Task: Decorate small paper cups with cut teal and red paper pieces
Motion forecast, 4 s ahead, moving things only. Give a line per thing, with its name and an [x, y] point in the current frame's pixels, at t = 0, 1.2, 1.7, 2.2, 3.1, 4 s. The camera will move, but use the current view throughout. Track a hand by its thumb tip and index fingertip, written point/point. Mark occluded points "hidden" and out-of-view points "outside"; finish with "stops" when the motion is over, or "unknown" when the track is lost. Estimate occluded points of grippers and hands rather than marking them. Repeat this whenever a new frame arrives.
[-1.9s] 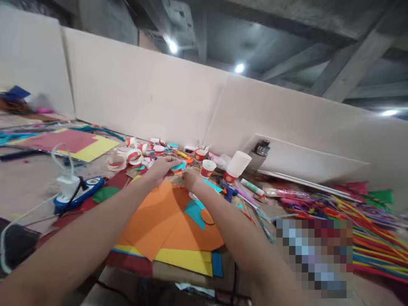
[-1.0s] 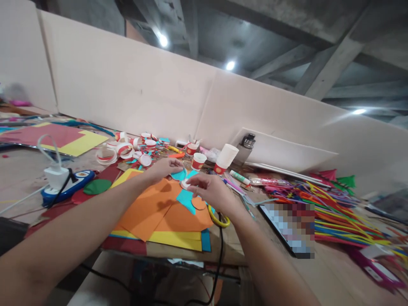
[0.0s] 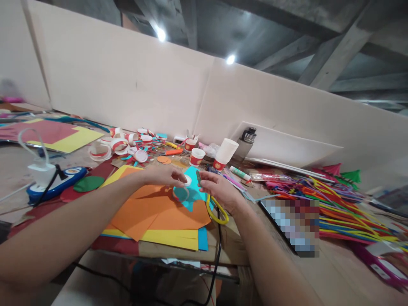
red and white paper cup with teal pieces: [197, 156] [196, 157] [193, 150] [186, 167] [191, 176] [191, 173]
left hand: [181, 187]/[185, 182] [178, 154]/[174, 162] [183, 166]/[179, 155] [189, 178]/[189, 159] [190, 183]/[197, 168] [190, 181]/[194, 164]
right hand: [199, 182]/[195, 175] [201, 162]/[201, 151] [195, 157]/[195, 157] [194, 177]/[191, 170] [197, 177]/[196, 179] [199, 176]/[196, 180]

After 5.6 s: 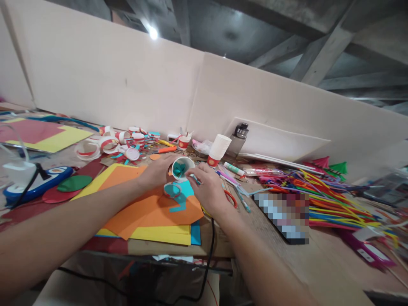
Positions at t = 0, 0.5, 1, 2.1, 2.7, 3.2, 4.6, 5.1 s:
red and white paper cup with teal pieces: [182, 168] [183, 170] [184, 174] [184, 170] [177, 160] [179, 162] hidden [185, 152]
small teal paper strip: hidden hidden hidden [191, 173] [181, 199] [177, 207] stops
left hand: [181, 176]/[187, 161] [182, 176]/[188, 161] [184, 179]/[192, 165] [182, 178]/[189, 162] [179, 169]/[178, 148] [183, 173]/[181, 155] [171, 151]/[168, 152] [169, 157]/[168, 152]
right hand: [190, 176]/[185, 176] [188, 176]/[186, 177] [185, 179]/[183, 184] [194, 168]/[196, 170] [182, 192]/[183, 190] [188, 175]/[191, 165] unknown

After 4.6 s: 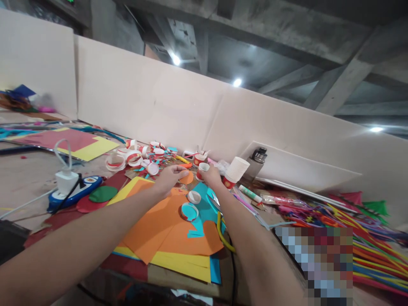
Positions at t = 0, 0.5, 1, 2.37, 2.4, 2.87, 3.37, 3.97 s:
orange and green paper circle: [187, 178] [188, 177] [188, 179] [191, 184] [192, 184] [195, 190] [198, 193] hidden
left hand: [191, 172]/[187, 171] [188, 177]/[187, 171] [188, 179]/[189, 174] [197, 186]/[194, 180] [196, 186]/[194, 180] [199, 188]/[198, 185] [201, 192]/[200, 186] unknown

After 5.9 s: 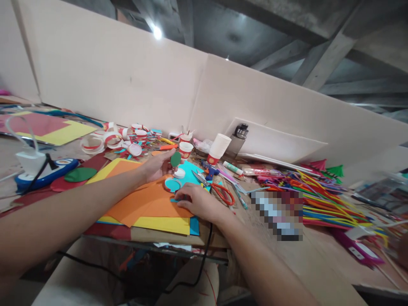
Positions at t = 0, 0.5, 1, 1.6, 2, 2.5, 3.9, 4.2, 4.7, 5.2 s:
orange and green paper circle: [175, 159] [177, 161] [178, 161] [183, 164] [185, 160] [185, 170] [186, 166] [187, 166] [185, 166] [185, 174]
small teal paper strip: [175, 201] [178, 199] [187, 178] [196, 172] [193, 173] [194, 169] [188, 159] [184, 156] [184, 158] [183, 168]
blue hot glue gun: [212, 172] [212, 172] [212, 172] hidden hidden hidden [211, 169] [211, 169] [213, 167] [223, 162]
left hand: [176, 150]/[179, 157] [178, 151]/[184, 158] [177, 150]/[186, 159] [184, 167]/[188, 166] [183, 167]/[190, 158] [188, 169]/[186, 173] [186, 165]/[188, 164] [187, 162]/[188, 165] [185, 163]/[184, 162] [186, 170]/[183, 171]
right hand: [177, 203]/[174, 202] [178, 198]/[175, 201] [186, 180]/[185, 183] [197, 172]/[196, 172] [193, 175]/[193, 173] [196, 172]/[197, 171] [206, 172]/[213, 171] [208, 173]/[212, 171] [208, 173]/[210, 172] unknown

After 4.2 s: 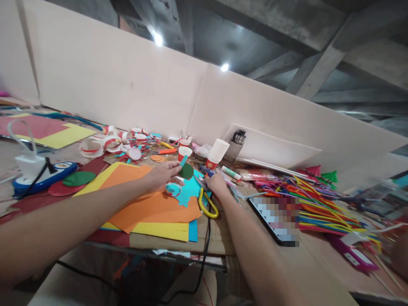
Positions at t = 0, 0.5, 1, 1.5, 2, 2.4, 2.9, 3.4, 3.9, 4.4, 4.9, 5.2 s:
orange and green paper circle: [187, 171] [185, 171] [184, 179] [184, 177] [191, 168] [185, 157] [185, 161] [185, 161] [185, 161] [187, 162] [194, 168] [196, 175]
small teal paper strip: [184, 162] [183, 163] [183, 172] [183, 169] [188, 160] [182, 151] [183, 155] [183, 154] [184, 155] [185, 156] [193, 160] [198, 167]
blue hot glue gun: [210, 173] [212, 172] [221, 167] [232, 162] [227, 158] [217, 161] [211, 164] [209, 164] [210, 164] [213, 164] [214, 173] hidden
left hand: [186, 167]/[188, 170] [185, 168]/[183, 167] [186, 175]/[182, 175] [185, 172]/[182, 172] [188, 165]/[187, 164] [182, 157]/[183, 155] [182, 159]/[182, 158] [183, 159]/[183, 158] [186, 159]/[184, 159] [185, 160]/[185, 159] [193, 165]/[193, 165] [198, 171]/[198, 170]

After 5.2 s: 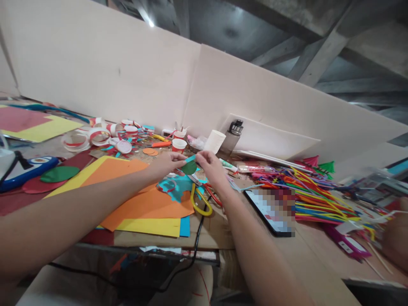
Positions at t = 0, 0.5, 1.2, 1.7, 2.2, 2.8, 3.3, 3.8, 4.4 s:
small teal paper strip: [191, 159] [195, 162] [198, 164] [198, 162] [198, 163] [198, 163] [194, 149] [196, 151] [197, 158]
left hand: [191, 164]/[190, 162] [190, 169]/[191, 164] [190, 169]/[190, 165] [189, 167]/[189, 163] [190, 168]/[190, 165] [191, 168]/[190, 164] [187, 160]/[191, 153] [186, 151]/[186, 160] [191, 171]/[189, 171]
right hand: [197, 154]/[197, 156] [198, 160]/[200, 163] [196, 163]/[198, 167] [190, 164]/[194, 166] [190, 168]/[193, 170] [190, 166]/[191, 169] [195, 159]/[193, 153] [193, 160]/[196, 164] [193, 160]/[195, 165]

